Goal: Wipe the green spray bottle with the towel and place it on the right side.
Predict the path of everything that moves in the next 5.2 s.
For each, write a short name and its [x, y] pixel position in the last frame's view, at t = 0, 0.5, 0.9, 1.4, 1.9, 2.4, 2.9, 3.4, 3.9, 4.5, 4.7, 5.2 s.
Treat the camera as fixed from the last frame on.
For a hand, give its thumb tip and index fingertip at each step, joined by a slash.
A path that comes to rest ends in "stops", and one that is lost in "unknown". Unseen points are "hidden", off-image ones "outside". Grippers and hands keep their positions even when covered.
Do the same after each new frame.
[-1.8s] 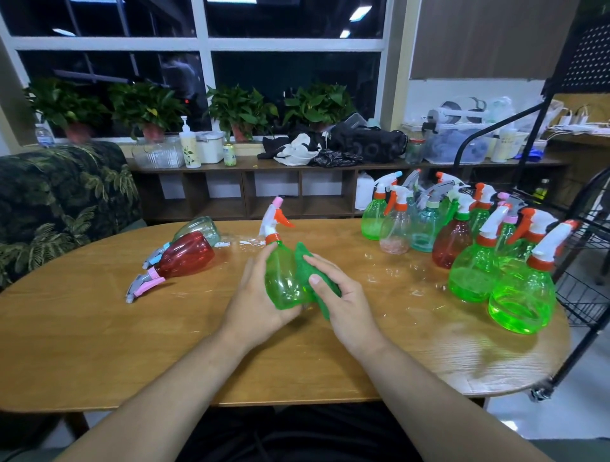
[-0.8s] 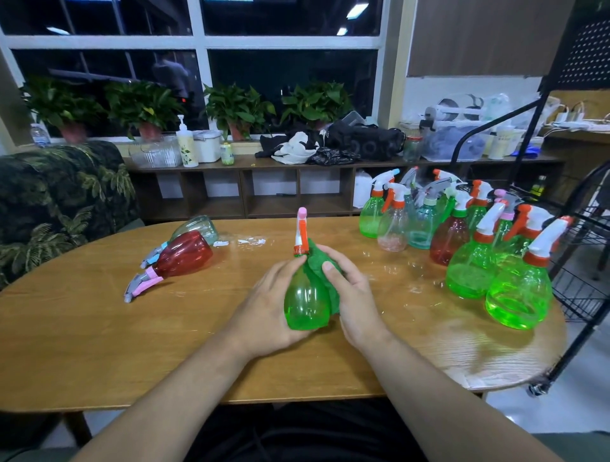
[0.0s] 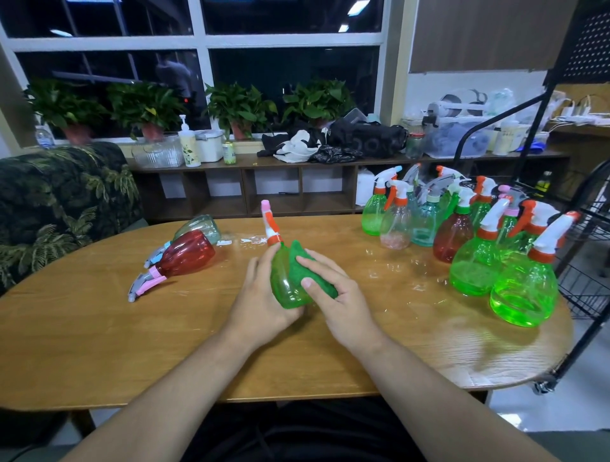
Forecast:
green spray bottle with pink nozzle: [284, 271] [310, 281] [305, 283] [272, 265] [307, 285] [308, 284] [281, 270] [298, 278] [312, 285] [276, 265] [273, 264] [308, 283]
green towel: [309, 271] [337, 268] [324, 268] [304, 271] [326, 267] [332, 272] [314, 273] [322, 267] [339, 272] [312, 275] [311, 275] [329, 271]
left hand: [306, 306]/[281, 245] [328, 328]/[306, 253] [327, 320]/[301, 251] [307, 293]/[266, 242] [327, 327]/[304, 255] [325, 325]/[306, 254] [309, 300]/[275, 242] [317, 313]/[292, 249] [330, 329]/[310, 255] [306, 292]/[263, 240] [302, 291]/[259, 239] [330, 325]/[307, 253]
right hand: [305, 280]/[298, 260] [334, 257]/[321, 242] [324, 265]/[317, 245] [300, 286]/[295, 264] [324, 263]/[316, 244] [330, 262]/[323, 245] [308, 279]/[304, 257] [316, 271]/[314, 250] [334, 258]/[324, 246] [310, 276]/[308, 256] [307, 280]/[304, 259] [329, 260]/[319, 247]

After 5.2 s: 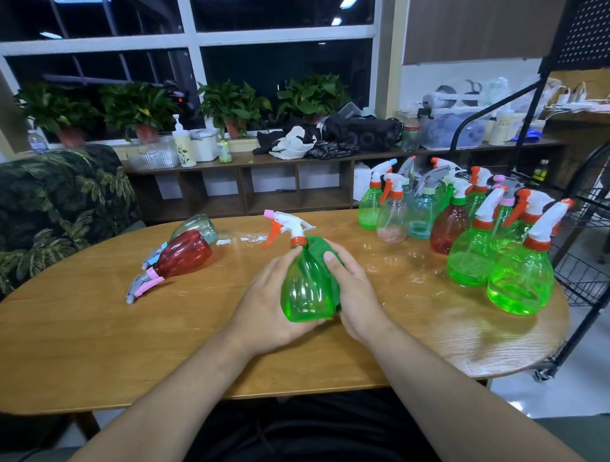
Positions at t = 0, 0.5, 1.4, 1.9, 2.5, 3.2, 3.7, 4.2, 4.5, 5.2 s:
green spray bottle with pink nozzle: [305, 279] [308, 281] [285, 271] [309, 281] [291, 272] [280, 269] [306, 280] [305, 280] [302, 281] [289, 274]
green towel: [326, 267] [331, 270] [311, 268] [332, 268] [317, 263] [307, 265] [330, 268] [327, 267] [319, 263] [314, 266]
left hand: [328, 320]/[303, 249] [323, 320]/[302, 252] [308, 304]/[278, 244] [327, 325]/[302, 250] [315, 306]/[284, 242] [307, 301]/[275, 243] [327, 324]/[302, 248] [316, 319]/[302, 249] [316, 318]/[298, 251] [312, 311]/[286, 247]
right hand: [325, 256]/[315, 243] [329, 254]/[320, 244] [308, 270]/[307, 248] [327, 253]/[313, 245] [316, 264]/[310, 242] [303, 276]/[300, 249] [324, 256]/[309, 246] [322, 258]/[317, 239] [313, 268]/[311, 243] [309, 272]/[307, 246]

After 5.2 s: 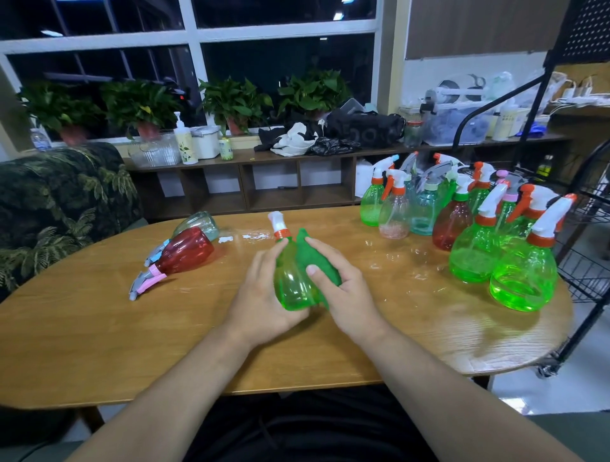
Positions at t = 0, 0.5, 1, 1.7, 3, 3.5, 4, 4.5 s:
green spray bottle with pink nozzle: [290, 271] [311, 277] [288, 269] [302, 275] [269, 259] [307, 276] stops
green towel: [315, 262] [336, 264] [313, 263] [322, 257] [302, 269] [331, 265] [331, 267] [338, 270]
left hand: [313, 307]/[286, 244] [326, 317]/[304, 246] [309, 302]/[282, 238] [323, 314]/[299, 246] [300, 286]/[261, 232] [326, 321]/[303, 245] [325, 321]/[307, 249] [324, 326]/[306, 244]
right hand: [309, 269]/[308, 242] [329, 252]/[321, 238] [307, 269]/[305, 242] [316, 261]/[311, 239] [299, 281]/[294, 252] [324, 254]/[313, 237] [325, 257]/[315, 241] [330, 257]/[317, 239]

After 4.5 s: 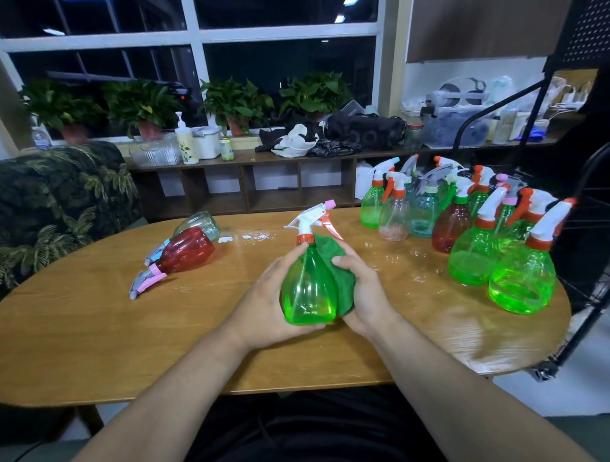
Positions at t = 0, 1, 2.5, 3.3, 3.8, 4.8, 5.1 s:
green spray bottle with pink nozzle: [308, 279] [281, 268] [277, 259] [313, 283] [302, 277] [296, 249] [276, 236]
green towel: [338, 271] [309, 270] [313, 270] [338, 270] [326, 268] stops
left hand: [325, 327]/[307, 245] [303, 300]/[277, 238] [306, 284]/[266, 232] [326, 326]/[314, 254] [323, 312]/[299, 244] [323, 265]/[292, 237] [299, 246]/[271, 220]
right hand: [331, 258]/[318, 240] [305, 277]/[299, 250] [306, 272]/[305, 244] [327, 253]/[318, 243] [319, 259]/[310, 245] [336, 257]/[315, 253] [340, 255]/[323, 250]

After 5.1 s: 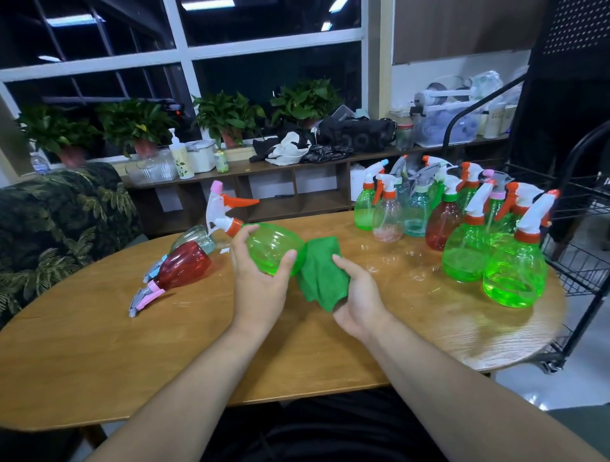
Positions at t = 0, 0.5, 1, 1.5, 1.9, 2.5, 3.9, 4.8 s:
green spray bottle with pink nozzle: [268, 246] [279, 259] [287, 271] [282, 268] [275, 265] [275, 265] [293, 273] [299, 280]
green towel: [322, 272] [319, 276] [308, 216] [297, 222] [314, 231] [317, 281] [322, 278] [305, 222]
left hand: [291, 254]/[261, 230] [306, 271]/[267, 231] [309, 283]/[278, 236] [304, 280]/[275, 236] [298, 276]/[264, 230] [294, 274]/[263, 232] [277, 266]/[283, 256] [297, 277]/[283, 242]
right hand: [333, 260]/[316, 256] [317, 266]/[308, 254] [308, 229]/[303, 200] [307, 239]/[290, 211] [317, 234]/[306, 210] [316, 268]/[310, 251] [320, 267]/[317, 248] [311, 236]/[294, 209]

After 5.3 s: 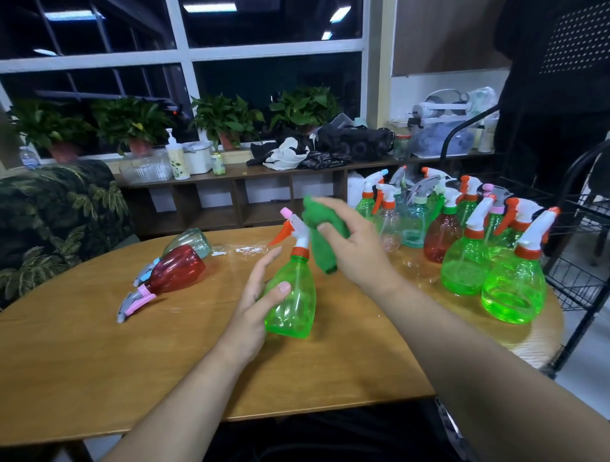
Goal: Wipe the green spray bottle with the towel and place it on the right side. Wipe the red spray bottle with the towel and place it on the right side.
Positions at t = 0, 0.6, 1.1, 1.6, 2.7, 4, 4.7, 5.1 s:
green spray bottle with pink nozzle: [293, 291] [288, 291] [278, 284] [292, 280] [415, 243] [405, 241] stops
green towel: [322, 231] [323, 223] [329, 256] [325, 290] [464, 260] [302, 283] [319, 287] [321, 290]
red spray bottle with pink trigger: [171, 273] [171, 273] [171, 273] [171, 273] [171, 273] [182, 258] [252, 287] [275, 296]
left hand: [290, 289]/[284, 253] [281, 284]/[282, 259] [276, 275]/[278, 262] [291, 276]/[287, 261] [429, 259]/[397, 227] [196, 266]/[173, 248] [267, 274]/[254, 267] [275, 266]/[260, 260]
right hand: [324, 227]/[313, 203] [319, 220]/[309, 194] [327, 250]/[321, 229] [322, 285]/[311, 262] [462, 252]/[468, 228] [308, 269]/[301, 258] [324, 272]/[320, 260] [324, 274]/[320, 262]

